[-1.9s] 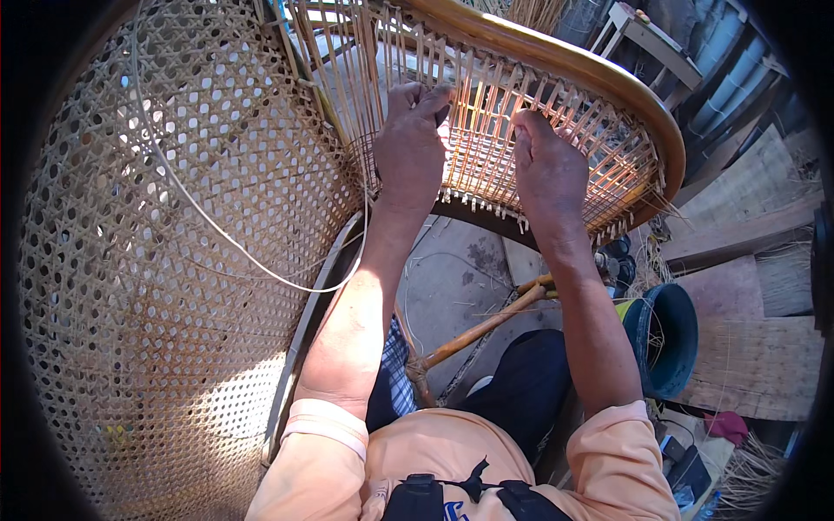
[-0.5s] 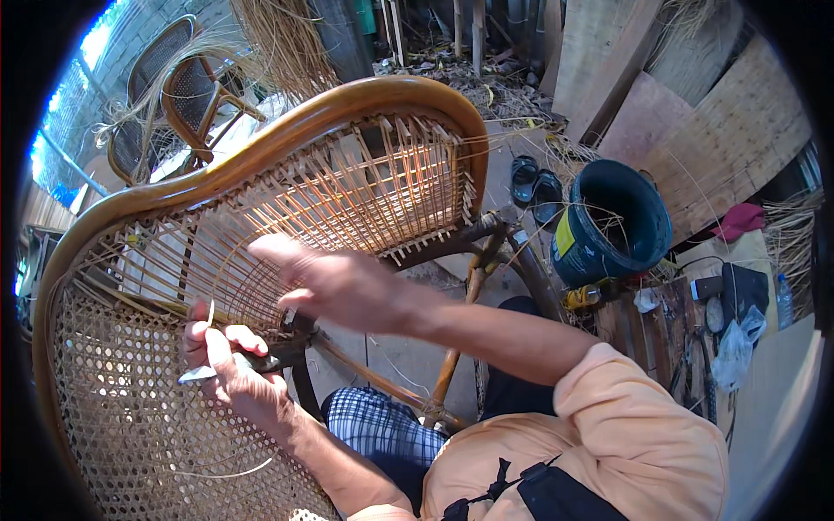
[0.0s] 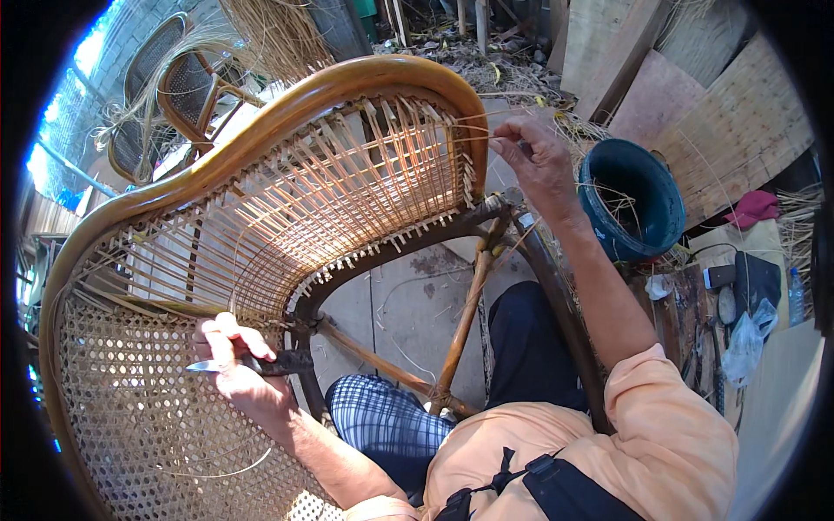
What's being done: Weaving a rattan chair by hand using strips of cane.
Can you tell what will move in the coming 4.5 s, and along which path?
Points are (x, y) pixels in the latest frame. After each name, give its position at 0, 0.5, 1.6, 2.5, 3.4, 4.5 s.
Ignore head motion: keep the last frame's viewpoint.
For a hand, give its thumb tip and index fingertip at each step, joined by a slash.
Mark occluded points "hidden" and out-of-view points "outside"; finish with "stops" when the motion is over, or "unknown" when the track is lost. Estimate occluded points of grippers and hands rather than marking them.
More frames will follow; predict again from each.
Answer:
knife with black handle: (254, 365) (256, 377) (403, 222) (394, 168) (384, 151) (376, 152)
thin cane strip: (352, 162) (356, 164) (495, 160) (443, 153) (426, 143) (417, 144)
clear plastic bag: (748, 341) (748, 341) (748, 341) (737, 354) (735, 373) (735, 373)
black zippered case: (757, 281) (757, 281) (757, 281) (757, 281) (762, 294) (758, 300)
left hand: (208, 335)/(223, 332) (233, 337)/(239, 337) (463, 169)/(465, 148) (420, 152)/(411, 142) (404, 147)/(390, 140) (400, 146)/(385, 138)
right hand: (495, 145)/(501, 133) (503, 143)/(509, 140) (524, 165)/(540, 176) (725, 355)/(731, 359) (756, 333)/(755, 340) (753, 338)/(756, 336)

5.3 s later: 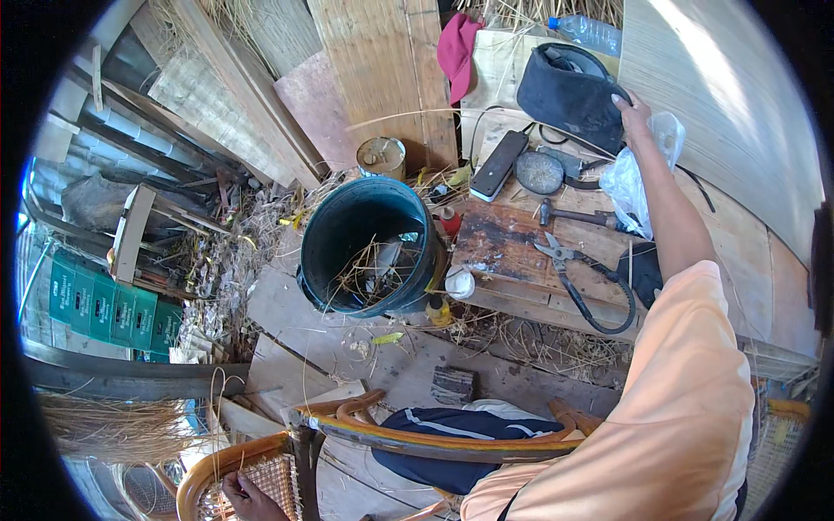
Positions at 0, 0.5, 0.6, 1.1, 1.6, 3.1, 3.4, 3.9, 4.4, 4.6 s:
knife with black handle: (238, 488) (235, 488) (235, 487) (237, 491) (232, 491) hidden hidden (266, 481) (265, 484) hidden
thin cane strip: (241, 460) (240, 459) (238, 459) (240, 464) (235, 456) (230, 454) (264, 456) (246, 433) (238, 444) (228, 444)
clear plastic bag: (633, 178) (653, 205) (659, 218) (643, 213) stops
flat dark metal tool: hidden hidden hidden hidden hidden (668, 132) (447, 321) (255, 406) (275, 427) (260, 443)
left hand: (239, 474)/(235, 476) (236, 471)/(236, 474) (235, 471)/(235, 474) (236, 473)/(234, 477) (232, 476)/(221, 469) (249, 474)/(228, 470) (264, 461)/(245, 460) (251, 453)/(236, 449) (250, 457)/(236, 452) (242, 461)/(229, 457)
right hand: (611, 94)/(611, 86) (640, 170)/(647, 152) (648, 196)/(649, 178) (646, 154)/(648, 144) (639, 149)/(638, 144) (661, 105)/(654, 95) (416, 312)/(408, 305) (248, 420)/(254, 413) (239, 423)/(249, 424) (232, 436)/(232, 427)

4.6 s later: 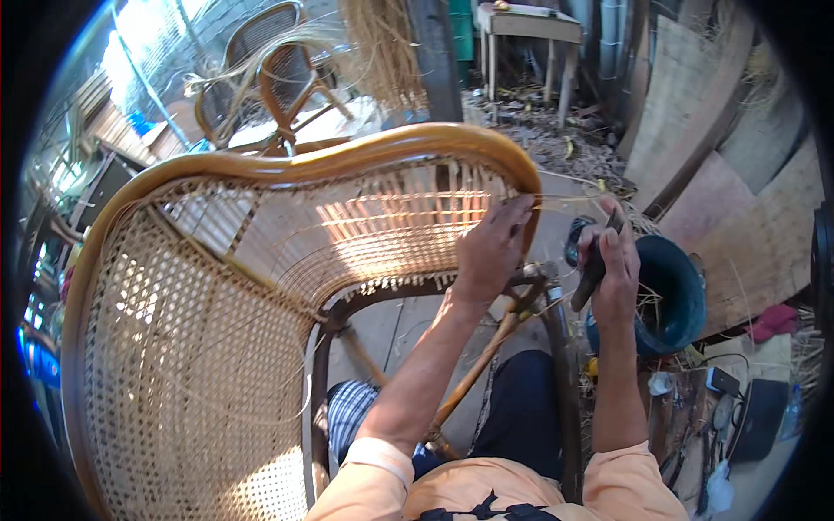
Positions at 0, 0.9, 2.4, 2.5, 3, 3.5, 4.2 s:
knife with black handle: hidden hidden (510, 240) (510, 238) (495, 247) (499, 247) hidden
thin cane strip: (554, 207) (531, 216) (569, 193) (572, 195) (559, 208) (559, 209) (543, 226)
flat dark metal tool: (597, 260) (543, 235) (620, 370) (600, 343) (558, 289) (566, 258) (554, 229)
left hand: (528, 221)/(529, 204) (521, 226)/(530, 212) (545, 230)/(561, 210) (544, 224)/(560, 206) (531, 228)/(542, 206) (534, 233)/(548, 211) (540, 228)/(540, 221)
right hand: (606, 230)/(595, 222) (525, 244)/(537, 215) (609, 377)/(617, 358) (589, 353)/(595, 332) (557, 296)/(553, 280) (574, 227)/(561, 217) (541, 242)/(551, 217)

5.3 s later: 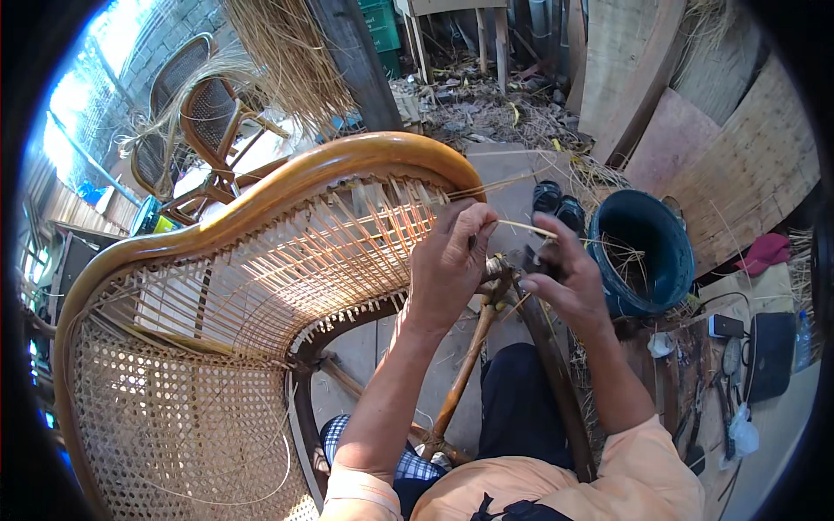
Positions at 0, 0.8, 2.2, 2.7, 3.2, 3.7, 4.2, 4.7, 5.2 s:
knife with black handle: hidden hidden (375, 365) (265, 400) (269, 363) (257, 338) (260, 334) (263, 335) (246, 352)
thin cane strip: (519, 225) (476, 214) hidden (392, 237) (362, 250) (359, 240) (372, 217) (370, 211) (367, 221)
flat dark metal tool: (542, 263) (492, 229) hidden hidden hidden hidden hidden hidden hidden
left hand: (487, 229)/(486, 214) (462, 227)/(458, 214) (362, 328)/(374, 324) (218, 370)/(228, 351) (234, 329)/(227, 314) (216, 307)/(218, 307) (217, 308)/(226, 306) (207, 321)/(217, 311) (194, 354)/(209, 334)
right hand: (523, 280)/(527, 237) (481, 247)/(482, 210) (711, 398)/(719, 389) (508, 219)/(495, 212) (523, 211)/(515, 202) (489, 223)/(488, 217) (486, 246)/(475, 242) (496, 231)/(485, 234) (490, 218)/(491, 217)

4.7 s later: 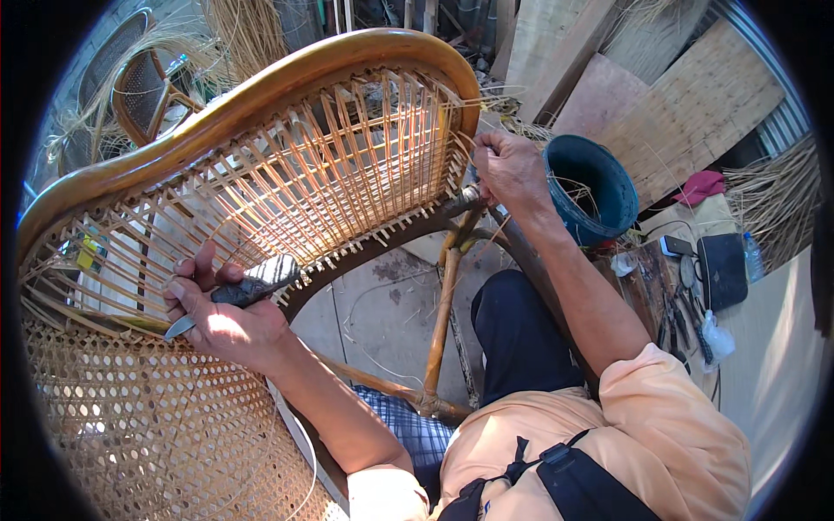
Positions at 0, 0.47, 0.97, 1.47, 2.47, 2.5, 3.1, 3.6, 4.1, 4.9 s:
knife with black handle: (240, 293) (226, 315) (229, 349) (369, 363) (451, 151) (452, 152) (443, 173) (431, 162) (432, 167) (444, 178)
thin cane strip: (345, 146) (347, 152) (406, 136) (447, 143) hidden hidden (450, 148) (453, 153) (450, 152) (459, 149)
glue applicator stick: hidden hidden hidden hidden hidden hidden (508, 186) (466, 168) (467, 168) (475, 175)
left hand: (168, 286)/(179, 274) (158, 328)/(173, 301) (153, 333)/(159, 313) (285, 364)/(244, 333) (454, 148)/(460, 135) (456, 149)/(462, 137) (449, 161)/(463, 144) (452, 156)/(451, 145) (448, 158)/(448, 149) (453, 157)/(458, 146)
right hand: (482, 151)/(470, 156) (476, 139)/(476, 139) (483, 144)/(475, 147) (626, 243)/(627, 243) (636, 268)/(636, 269) (635, 271)/(636, 272) (530, 203)/(519, 201) (486, 180)/(475, 179) (488, 185)/(477, 180) (496, 195)/(485, 190)

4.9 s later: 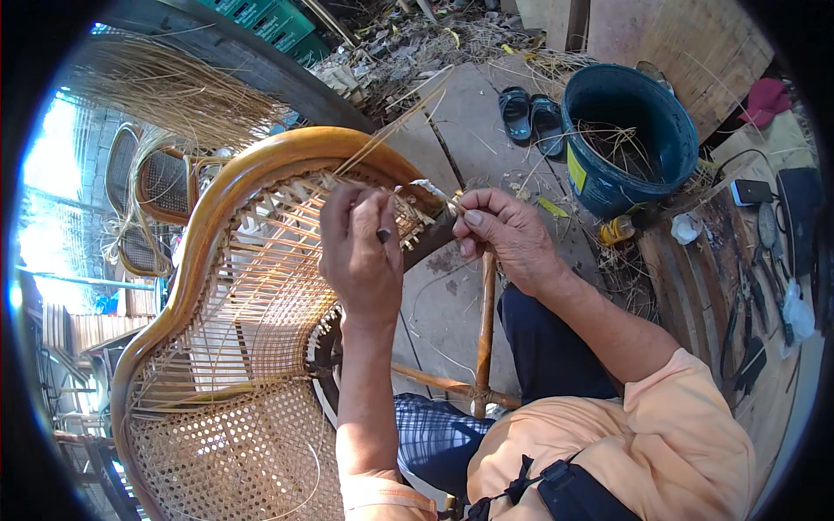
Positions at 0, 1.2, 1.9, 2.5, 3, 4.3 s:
knife with black handle: (380, 237) (358, 215) (342, 196) (331, 220) (272, 330) (234, 353)
thin cane strip: (395, 190) (359, 192) (335, 193) (316, 197) hidden hidden
glue applicator stick: (440, 195) hidden (466, 158) (658, 179) hidden hidden
left hand: (389, 204)/(384, 195) (369, 204)/(363, 209) (362, 199)/(347, 211) (358, 186)/(350, 204) (277, 313)/(251, 299) (236, 335)/(237, 353)

